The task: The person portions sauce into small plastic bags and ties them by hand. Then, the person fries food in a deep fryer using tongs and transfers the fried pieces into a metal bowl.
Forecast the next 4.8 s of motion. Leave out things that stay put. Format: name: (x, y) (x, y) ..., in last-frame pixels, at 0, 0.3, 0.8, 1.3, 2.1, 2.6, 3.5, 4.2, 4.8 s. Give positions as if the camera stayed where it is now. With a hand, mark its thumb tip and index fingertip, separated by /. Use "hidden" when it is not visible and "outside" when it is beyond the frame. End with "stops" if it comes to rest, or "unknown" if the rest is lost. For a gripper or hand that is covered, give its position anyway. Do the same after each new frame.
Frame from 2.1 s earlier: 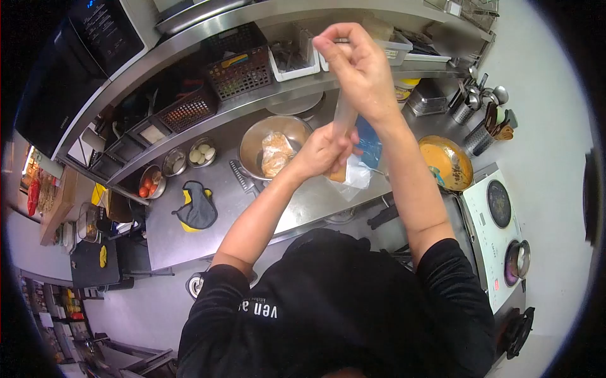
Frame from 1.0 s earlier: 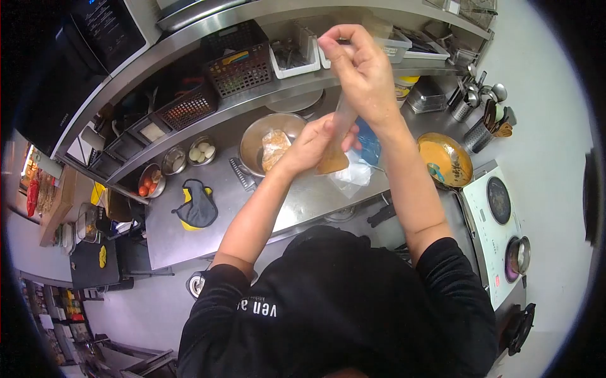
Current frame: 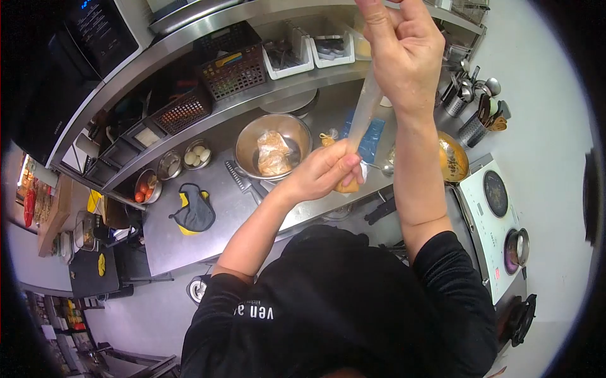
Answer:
small clear plastic sauce bag: (357, 137) (348, 141) (339, 136) (338, 157) (342, 166) (331, 154) (308, 176) (315, 198) (327, 197)
left hand: (354, 155)/(352, 169) (350, 157)/(347, 173) (343, 149)/(345, 159) (333, 135)/(345, 129) (339, 175)/(342, 179) (329, 166)/(330, 166) (305, 170)/(306, 168) (312, 191)/(313, 193) (324, 200)/(326, 191)
right hand: outside (339, 5)/(337, 5) (320, 94)/(317, 63) (327, 77)/(305, 87) (360, 72)/(346, 84) (345, 91)/(337, 101) (320, 195)/(318, 199) (319, 201)/(320, 202) (326, 188)/(322, 192)

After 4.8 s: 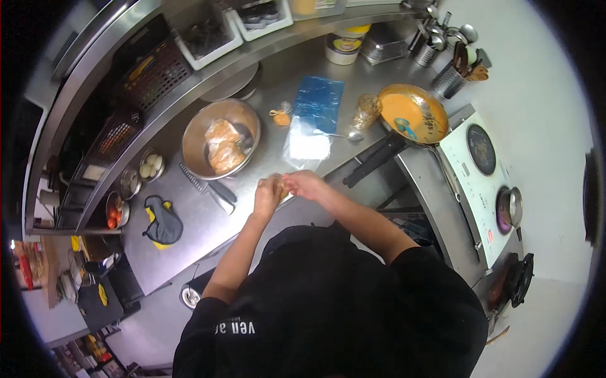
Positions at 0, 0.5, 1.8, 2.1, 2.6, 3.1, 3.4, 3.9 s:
small clear plastic sauce bag: (283, 189) (272, 177) (279, 134) (269, 120) stops
small clear plastic sauce bag: hidden hidden (303, 154) (304, 147) (295, 106) (310, 108) (315, 121) (326, 116)
left hand: (284, 188)/(283, 177) (274, 187)/(264, 177) (278, 169)/(281, 152) (294, 160)/(294, 157) (270, 95)/(268, 94) (301, 110)/(303, 110) (294, 113)/(295, 114) (304, 120)/(299, 113)
right hand: (283, 175)/(281, 179) (278, 193)/(272, 185) (280, 128)/(276, 122) (309, 157)/(303, 149) (301, 98)/(304, 96) (308, 96)/(318, 107) (327, 120)/(338, 117) (352, 106)/(346, 107)

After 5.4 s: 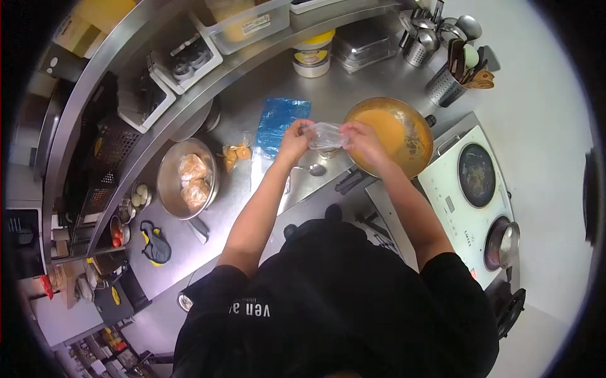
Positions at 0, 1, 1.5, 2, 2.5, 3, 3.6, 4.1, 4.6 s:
blue plastic measuring scoop: (377, 154) (377, 154) (377, 154) (377, 154) (375, 149) (391, 121) (374, 125) (372, 132) (384, 126)
left hand: (314, 128)/(312, 123) (310, 138)/(313, 130) (310, 140)/(312, 131) (309, 154)/(307, 148) (333, 161)/(327, 141) (341, 172)/(340, 166) (362, 165)/(353, 164) (361, 168)/(353, 166) (355, 168)/(348, 169)
right hand: (346, 133)/(341, 130) (347, 140)/(340, 132) (341, 145)/(340, 142) (337, 154)/(340, 149) (380, 160)/(382, 159) (404, 131)/(404, 132) (391, 133)/(386, 127) (386, 135)/(381, 136) (397, 130)/(395, 132)

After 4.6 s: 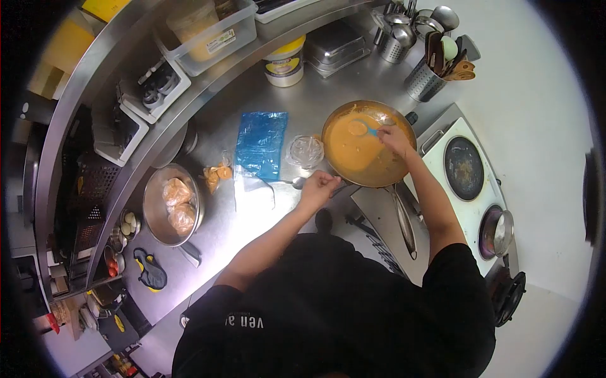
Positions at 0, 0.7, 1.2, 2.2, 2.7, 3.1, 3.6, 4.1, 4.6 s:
blue plastic measuring scoop: (365, 129) (374, 123) (348, 141) (317, 147) (308, 149) (340, 133) (363, 131) (350, 134) (315, 143)
left hand: (338, 179)/(331, 180) (296, 160)/(289, 146) (300, 159)/(290, 139) (315, 172)/(290, 140) stops
right hand: (379, 133)/(376, 135) (384, 132)/(385, 130) (361, 141)/(358, 148) (335, 154)/(335, 149) (334, 164)/(329, 154) (353, 144)/(349, 145) (372, 137)/(374, 133) (363, 143)/(361, 144) (332, 155)/(335, 146)

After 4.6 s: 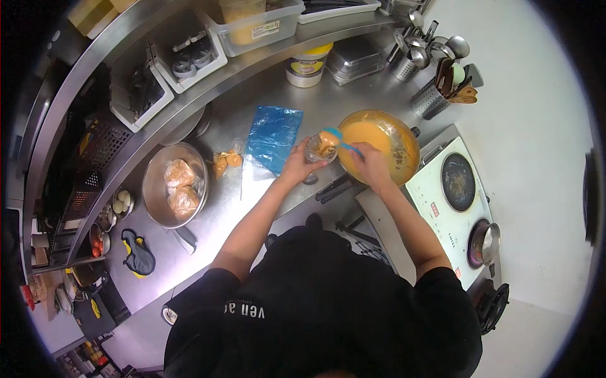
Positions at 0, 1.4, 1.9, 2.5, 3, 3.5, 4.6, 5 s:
small clear plastic sauce bag: (321, 148) (322, 147) (324, 147) (327, 147) (322, 146) (325, 141) (302, 122) (287, 132)
blue plastic measuring scoop: (337, 139) (367, 154) (366, 160) hidden hidden (364, 170) stops
left hand: (328, 165)/(307, 137) (304, 143)/(304, 143) (310, 139)/(309, 134) (321, 140)/(326, 134) (325, 130)/(328, 121) (300, 124)/(306, 124) (258, 143)/(275, 139) (265, 148)/(304, 136)
right hand: (351, 151)/(354, 144) (374, 165)/(371, 158) (375, 169)/(374, 167) (346, 150)/(349, 145) (333, 141)/(331, 134) (354, 117)/(350, 114) (284, 70)/(282, 63) (249, 82)/(263, 76)

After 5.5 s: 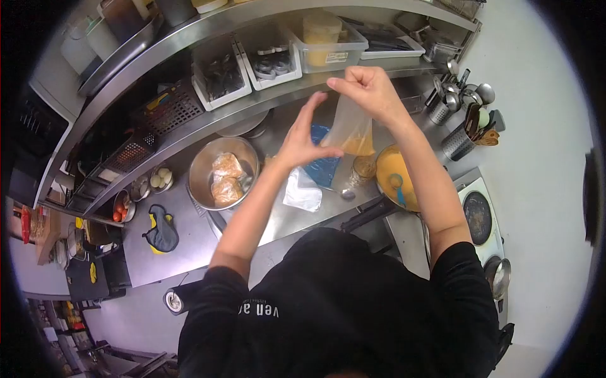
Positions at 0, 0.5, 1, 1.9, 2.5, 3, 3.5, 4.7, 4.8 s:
small clear plastic sauce bag: (351, 129) (343, 132) (340, 134) (347, 138) (343, 132) (353, 150) (387, 153) (405, 181) (412, 183)
left hand: (342, 147)/(307, 90) (361, 149)/(369, 135) (356, 135)/(354, 150) (369, 151)/(364, 144) (356, 150)/(353, 142) (358, 127)/(358, 146) (376, 159)/(375, 176) (389, 151)/(391, 157) (407, 158)/(409, 167)
right hand: (331, 83)/(362, 94) (303, 67)/(348, 75) (287, 43)/(312, 51) (300, 38)/(339, 67) (351, 73)/(336, 86) (381, 70)/(366, 79) (435, 70)/(425, 77) (395, 150)/(379, 110) (407, 152)/(391, 113)

